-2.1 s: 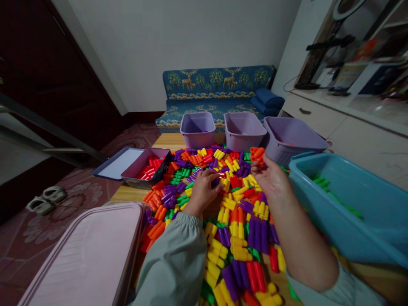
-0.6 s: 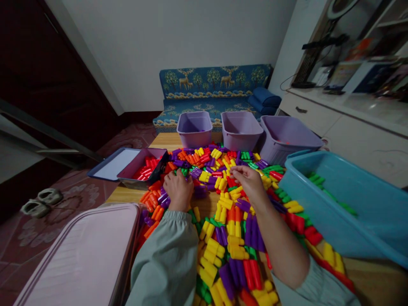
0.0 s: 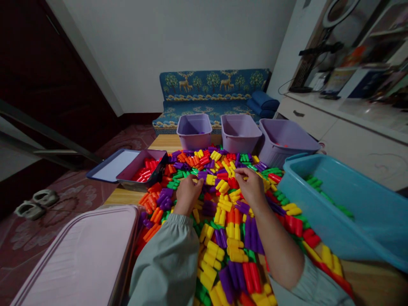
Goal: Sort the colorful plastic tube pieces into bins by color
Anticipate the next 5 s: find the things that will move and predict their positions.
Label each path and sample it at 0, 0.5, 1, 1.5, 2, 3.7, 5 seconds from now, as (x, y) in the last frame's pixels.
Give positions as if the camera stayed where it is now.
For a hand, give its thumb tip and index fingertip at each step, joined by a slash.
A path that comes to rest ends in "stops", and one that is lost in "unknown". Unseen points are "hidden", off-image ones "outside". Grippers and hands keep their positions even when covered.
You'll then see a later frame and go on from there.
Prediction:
yellow tube piece: hidden (201, 179) (207, 181) (208, 175) (212, 177) (213, 187) hidden
yellow tube piece: hidden hidden (228, 183) (225, 174) (223, 180) (230, 176) (242, 177)
left hand: (202, 179)/(197, 178) (205, 184)/(203, 168) (205, 184)/(211, 178) (217, 176)/(215, 181) (222, 179)/(217, 183) (210, 192)/(213, 184) (211, 193)/(218, 183)
right hand: (237, 174)/(234, 172) (229, 186)/(223, 174) (226, 184)/(224, 178) (226, 175)/(226, 169) (224, 175)/(223, 177) (228, 179)/(231, 174) (221, 195)/(219, 184)

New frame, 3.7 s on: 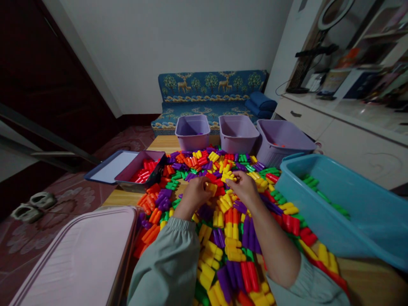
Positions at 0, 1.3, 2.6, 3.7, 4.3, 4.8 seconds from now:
yellow tube piece: (228, 177) (240, 178) (240, 178) hidden hidden hidden
left hand: (209, 192)/(211, 184) (209, 194)/(216, 183) (212, 188)/(218, 178) (195, 169)/(210, 164) stops
right hand: (226, 179)/(229, 175) (219, 196)/(218, 185) (223, 192)/(217, 185) (226, 172)/(222, 165) (226, 169)/(224, 173) (227, 170)/(221, 174)

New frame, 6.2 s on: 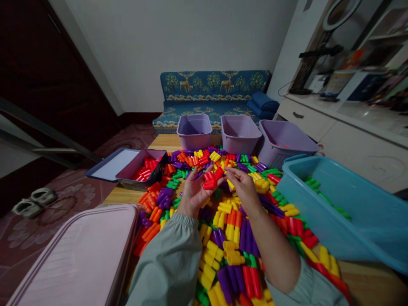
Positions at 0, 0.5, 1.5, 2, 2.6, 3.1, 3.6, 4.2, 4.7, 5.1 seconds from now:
bunch of red tube pieces: (212, 179) (205, 178) (149, 172) (144, 172) hidden hidden hidden hidden hidden hidden
bunch of yellow tube pieces: hidden hidden hidden hidden hidden hidden (212, 193) (214, 175) (230, 179) (227, 174)
left hand: (198, 167)/(214, 165) (193, 168)/(206, 165) (131, 170)/(135, 164) (135, 161)/(142, 159) (155, 161)/(156, 154) (198, 209)/(201, 193) (206, 197)/(211, 188) (220, 179)/(218, 174) (218, 218)/(224, 199) (215, 189)/(218, 180)
right hand: (226, 171)/(223, 169) (226, 170)/(225, 169) (229, 168)/(221, 173) (229, 168)/(220, 173) (227, 169)/(220, 174) (224, 193)/(222, 186) (219, 200)/(213, 183) (215, 182)/(216, 170) (231, 186)/(226, 178) (228, 183)/(225, 172)

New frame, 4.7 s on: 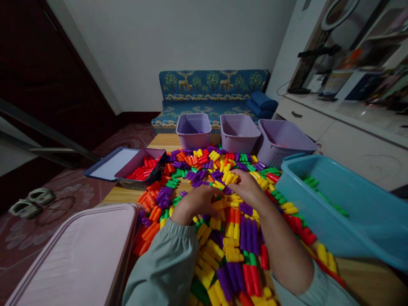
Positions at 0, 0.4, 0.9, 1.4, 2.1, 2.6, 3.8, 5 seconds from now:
bunch of yellow tube pieces: (229, 178) (226, 173) (219, 173) (221, 174) (235, 171) (231, 173) (224, 178) hidden
yellow tube piece: hidden hidden hidden hidden hidden (212, 180) (214, 178) (204, 176)
left hand: (218, 216)/(224, 198) (215, 188)/(217, 179) (219, 173)/(218, 171) (223, 176)/(225, 171) (222, 195)/(226, 180) (212, 184)/(216, 178) (221, 182)/(220, 173) (207, 175)/(207, 170)
right hand: (230, 185)/(225, 177) (228, 182)/(225, 171) (219, 181)/(220, 175) (218, 178)/(218, 169) (237, 167)/(234, 170) (236, 187)/(234, 174) (219, 182)/(219, 173) (223, 190)/(215, 180)

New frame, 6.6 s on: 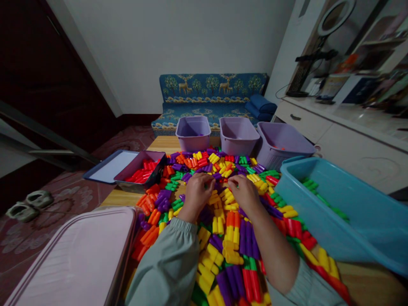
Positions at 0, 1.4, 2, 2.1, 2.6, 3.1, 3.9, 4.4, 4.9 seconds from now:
bunch of purple tube pieces: (217, 179) (218, 180) (212, 177) (211, 179) (210, 185) (209, 179) (205, 177) (191, 133) hidden
left hand: (215, 181)/(217, 180) (215, 186)/(216, 175) (207, 169)/(213, 168) (209, 170)/(215, 169) (217, 175)/(219, 175) (218, 179)/(218, 175) (203, 170)/(209, 167) (188, 128)/(186, 126) (191, 120)/(192, 117)
right hand: (229, 181)/(226, 183) (222, 183)/(221, 178) (218, 179)/(216, 166) (215, 182)/(213, 167) (217, 184)/(211, 175) (216, 185)/(212, 176) (218, 180)/(219, 172) (217, 180)/(218, 173) (216, 182)/(217, 175)

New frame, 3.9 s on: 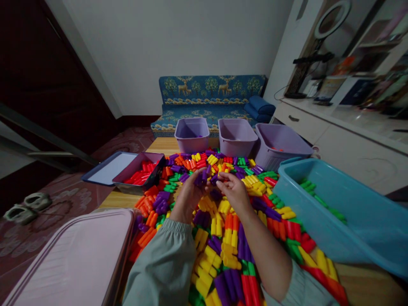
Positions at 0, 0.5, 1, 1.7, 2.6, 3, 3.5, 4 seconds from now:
bunch of purple tube pieces: (203, 178) (189, 134) hidden hidden hidden hidden hidden hidden
orange tube piece: hidden hidden hidden (223, 192) (220, 186) (219, 183) (217, 180) (218, 180)
left hand: (201, 171)/(207, 168) (186, 129)/(184, 128) (189, 122)/(190, 119) (199, 189)/(200, 178) (201, 184)/(206, 183) (204, 182)/(207, 174) stops
right hand: (216, 181)/(217, 173) (215, 181)/(216, 174) (214, 183)/(215, 176) (220, 191)/(215, 181) (218, 194)/(214, 178) (223, 192)/(217, 179) (219, 196)/(214, 187) (222, 191)/(218, 186)

